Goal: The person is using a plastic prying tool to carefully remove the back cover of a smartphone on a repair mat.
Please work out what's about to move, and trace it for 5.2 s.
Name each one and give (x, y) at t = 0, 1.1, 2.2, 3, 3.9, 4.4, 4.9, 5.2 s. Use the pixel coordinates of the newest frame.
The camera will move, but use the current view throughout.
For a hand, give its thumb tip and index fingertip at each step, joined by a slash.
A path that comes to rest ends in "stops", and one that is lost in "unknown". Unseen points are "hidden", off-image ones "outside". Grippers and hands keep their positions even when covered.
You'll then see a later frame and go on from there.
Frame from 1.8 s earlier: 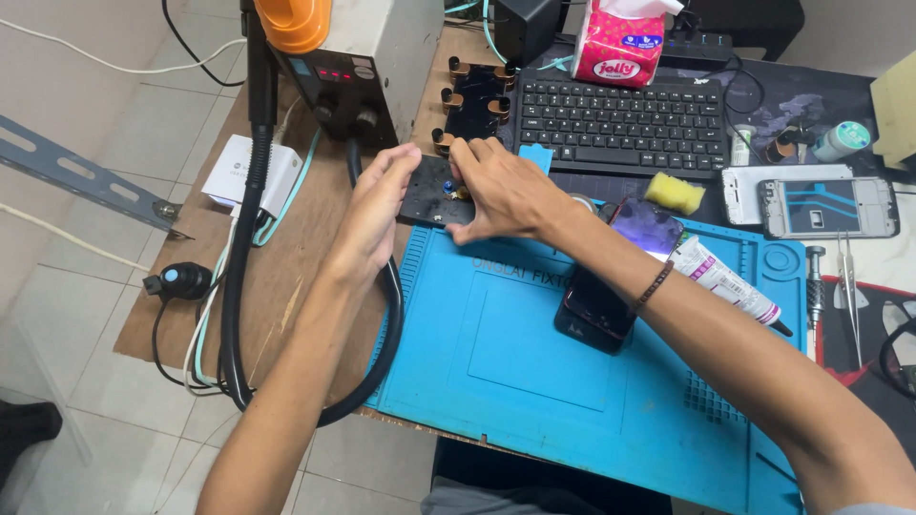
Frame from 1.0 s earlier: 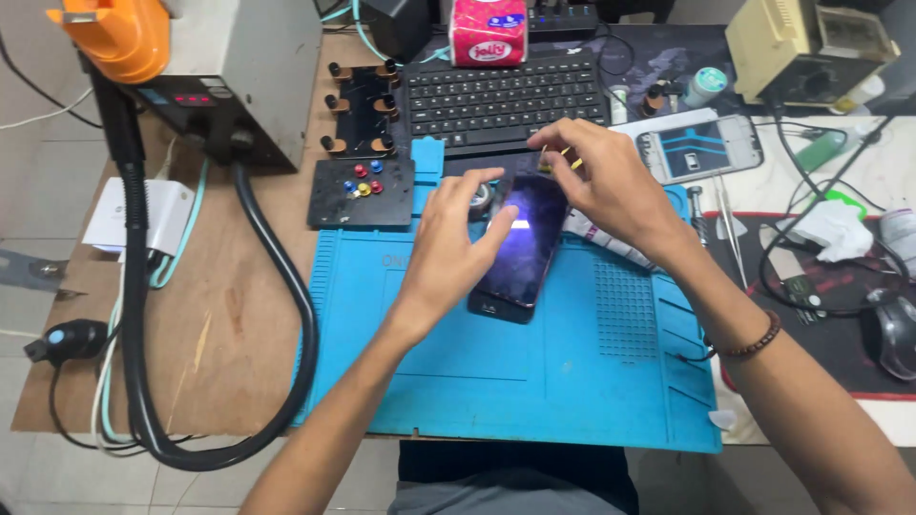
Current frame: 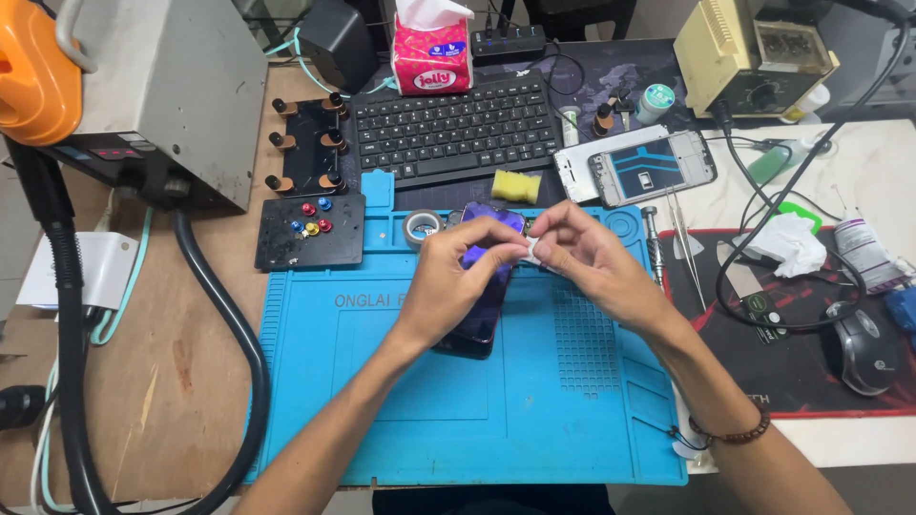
black smartphone: (469, 332) (469, 332) (469, 332) (469, 332) (469, 332) (476, 312) (481, 286) (491, 270)
red smartphone: (484, 272) (438, 210) (378, 223) (402, 226) (394, 244) stops
roll of tape: (422, 227) hidden (424, 225) (454, 190) stops
left hand: (527, 243)/(531, 245) (418, 182)/(457, 170) (401, 224)/(357, 166) (439, 231)/(399, 196) (522, 308)/(532, 303) (535, 226)/(505, 202) (509, 280)/(469, 222) (520, 274)/(473, 197)
right hand: (533, 248)/(527, 233) (506, 231)/(499, 232) (427, 245)/(432, 235) (447, 160)/(453, 161) (514, 106)/(516, 124) (535, 202)/(528, 197) (537, 211)/(537, 205) (529, 226)/(524, 214)

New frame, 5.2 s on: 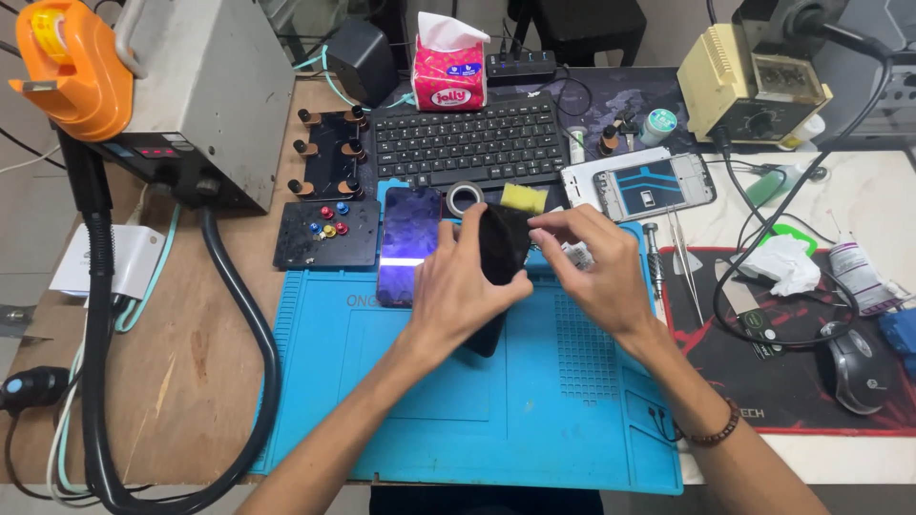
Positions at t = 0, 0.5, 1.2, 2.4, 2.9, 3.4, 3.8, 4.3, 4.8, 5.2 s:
black smartphone: (495, 272) (462, 224) (452, 232) (766, 315) (758, 314) (747, 329) (720, 341) (762, 353) (775, 354) (764, 361)
green plastic pry card: (794, 236) (794, 236) (794, 236) (803, 237) (796, 241) (880, 323) (883, 379) outside outside (891, 365)
crumpled white tissue: (781, 265) (781, 265) (781, 265) (781, 265) (781, 265) (803, 264) (829, 293) (737, 381) stops
crumpled glue tube: (862, 276) (862, 276) (862, 276) (862, 276) (862, 276) (862, 276) (862, 276) (863, 273) (907, 235) outside
left hand: (523, 280)/(481, 206) (488, 216)/(434, 178) (468, 222)/(395, 190) (731, 357)/(764, 266) (743, 367)/(744, 275) (716, 372)/(744, 283) (693, 392)/(729, 295) (745, 403)/(762, 308) (754, 402)/(779, 312) (744, 406)/(760, 324)
right hand: (533, 234)/(529, 222) (481, 304)/(482, 236) (477, 307)/(475, 246) (825, 250)/(811, 234) (787, 250)/(790, 238) (787, 260)/(807, 260) (779, 312)/(770, 310) (849, 293)/(881, 290) outside (817, 302)/(806, 278)

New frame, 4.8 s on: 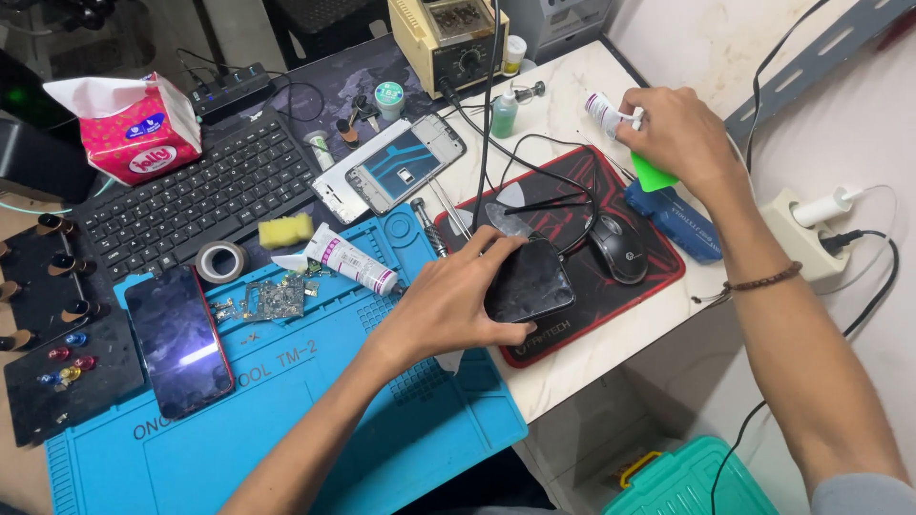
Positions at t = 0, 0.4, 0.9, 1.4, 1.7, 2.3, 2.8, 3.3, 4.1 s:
black smartphone: (521, 286) (515, 297) (483, 292) (487, 290) (479, 291) (526, 317) (570, 273) (609, 318) (549, 309)
green plastic pry card: (653, 172) (627, 238) (590, 232) (584, 159) (621, 179) (645, 334) (638, 370) (722, 250) (698, 228)
black tweezers: (548, 205) (544, 205) (505, 182) (552, 110) (561, 121) stops
black computer mouse: (618, 248) (618, 248) (618, 248) (618, 248) (618, 248) (615, 243) (609, 294) hidden hidden
black soldering iron cable: (567, 248) (567, 248) (567, 248) (567, 248) (567, 248) (567, 248) (574, 202) (656, 195) (663, 168)
left hand: (529, 333)/(525, 239) (517, 345)/(518, 256) (489, 343)/(486, 248) (500, 335)/(492, 250) (490, 336)/(487, 252) (534, 355)/(528, 303) (599, 312)/(588, 215) (632, 369)/(636, 266) (565, 348)/(568, 269)
right hand: (624, 128)/(624, 119) (561, 210)/(551, 191) (524, 203)/(528, 195) (575, 120)/(578, 122) (581, 141)/(578, 149) (594, 266)/(628, 219) (587, 320)/(606, 278) (659, 170)/(658, 179) (669, 148)/(667, 133)

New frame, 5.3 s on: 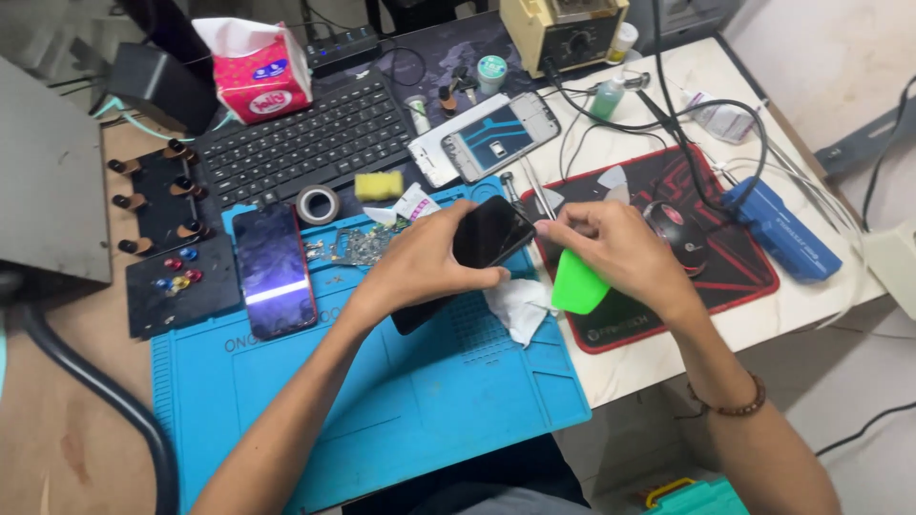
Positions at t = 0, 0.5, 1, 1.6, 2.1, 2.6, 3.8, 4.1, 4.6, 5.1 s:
black smartphone: (475, 255) (330, 283) (316, 302) (337, 302) (351, 336) (352, 353) (472, 327) (468, 321) (462, 319) (459, 318)
green plastic pry card: (578, 283) (466, 248) (399, 241) (397, 239) (395, 235) (415, 262) (554, 263) (547, 259) (540, 256) (539, 253)
left hand: (504, 281)/(480, 214) (351, 242)/(330, 182) (304, 234)/(311, 214) (368, 274)/(338, 235) (388, 303)/(387, 233) (382, 303)/(424, 247) (525, 284)/(560, 255) (518, 281)/(551, 248) (511, 278)/(546, 244) (508, 274)/(544, 241)
right hand: (543, 228)/(561, 253) (399, 199)/(413, 231) (392, 266)/(397, 210) (382, 255)/(390, 234) (389, 235)/(395, 217) (638, 229)/(641, 210) (660, 243)/(668, 212) (672, 241)/(683, 212) stops

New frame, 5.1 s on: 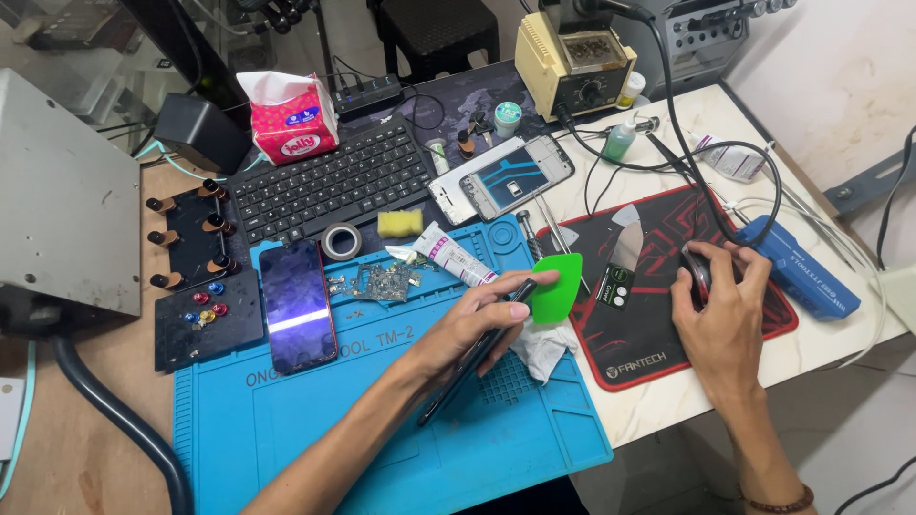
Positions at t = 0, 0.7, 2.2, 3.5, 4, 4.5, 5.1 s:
black smartphone: (477, 352) (470, 351) (343, 372) (351, 324) (368, 332) (379, 332) (368, 350)
green plastic pry card: (555, 288) (547, 285) (365, 255) (422, 284) (413, 285) (410, 276) (408, 285)
black computer mouse: (697, 273) (692, 275) (674, 278) stops
left hand: (525, 309)/(559, 275) (519, 306)/(553, 273) (365, 324)/(375, 258) (392, 310)/(314, 279) (420, 321)/(343, 281) (427, 330)/(360, 285) (431, 328)/(366, 289)
right hand: (685, 274)/(693, 246) (677, 275)/(686, 245) (366, 285)/(363, 260) (407, 289)/(418, 290) (404, 292)/(404, 300) (390, 281)/(403, 286) (397, 285)/(398, 290)

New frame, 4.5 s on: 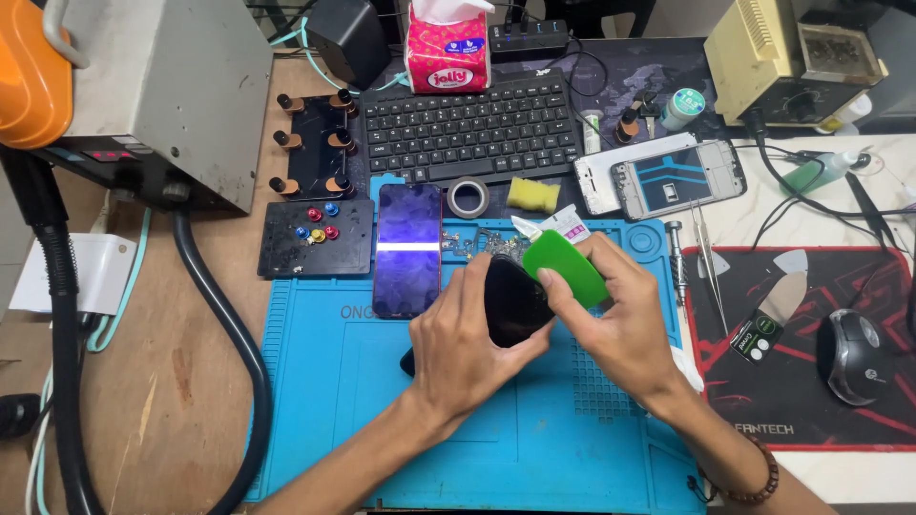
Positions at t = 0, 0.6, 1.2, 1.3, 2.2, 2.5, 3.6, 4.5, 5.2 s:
black smartphone: (501, 312) (476, 323) (471, 324) (472, 324) (469, 325) (469, 327) (490, 315) (465, 324) (472, 326)
green plastic pry card: (564, 267) (545, 272) (546, 267) (546, 266) (538, 275) (537, 269) (567, 283) (533, 268) (529, 257)
left hand: (553, 326)/(493, 256) (548, 322)/(492, 260) (542, 336)/(499, 266) (542, 336)/(500, 269) (537, 324)/(494, 267) (536, 330)/(496, 268) (550, 328)/(496, 260) (528, 318)/(494, 259) (534, 327)/(499, 265)
right hand: (539, 266)/(551, 275) (532, 268)/(533, 274) (531, 265)/(532, 269) (533, 269)/(534, 272) (529, 272)/(523, 274) (529, 274)/(526, 276) (545, 286)/(545, 284) (524, 268)/(521, 268) (527, 268)/(523, 271)

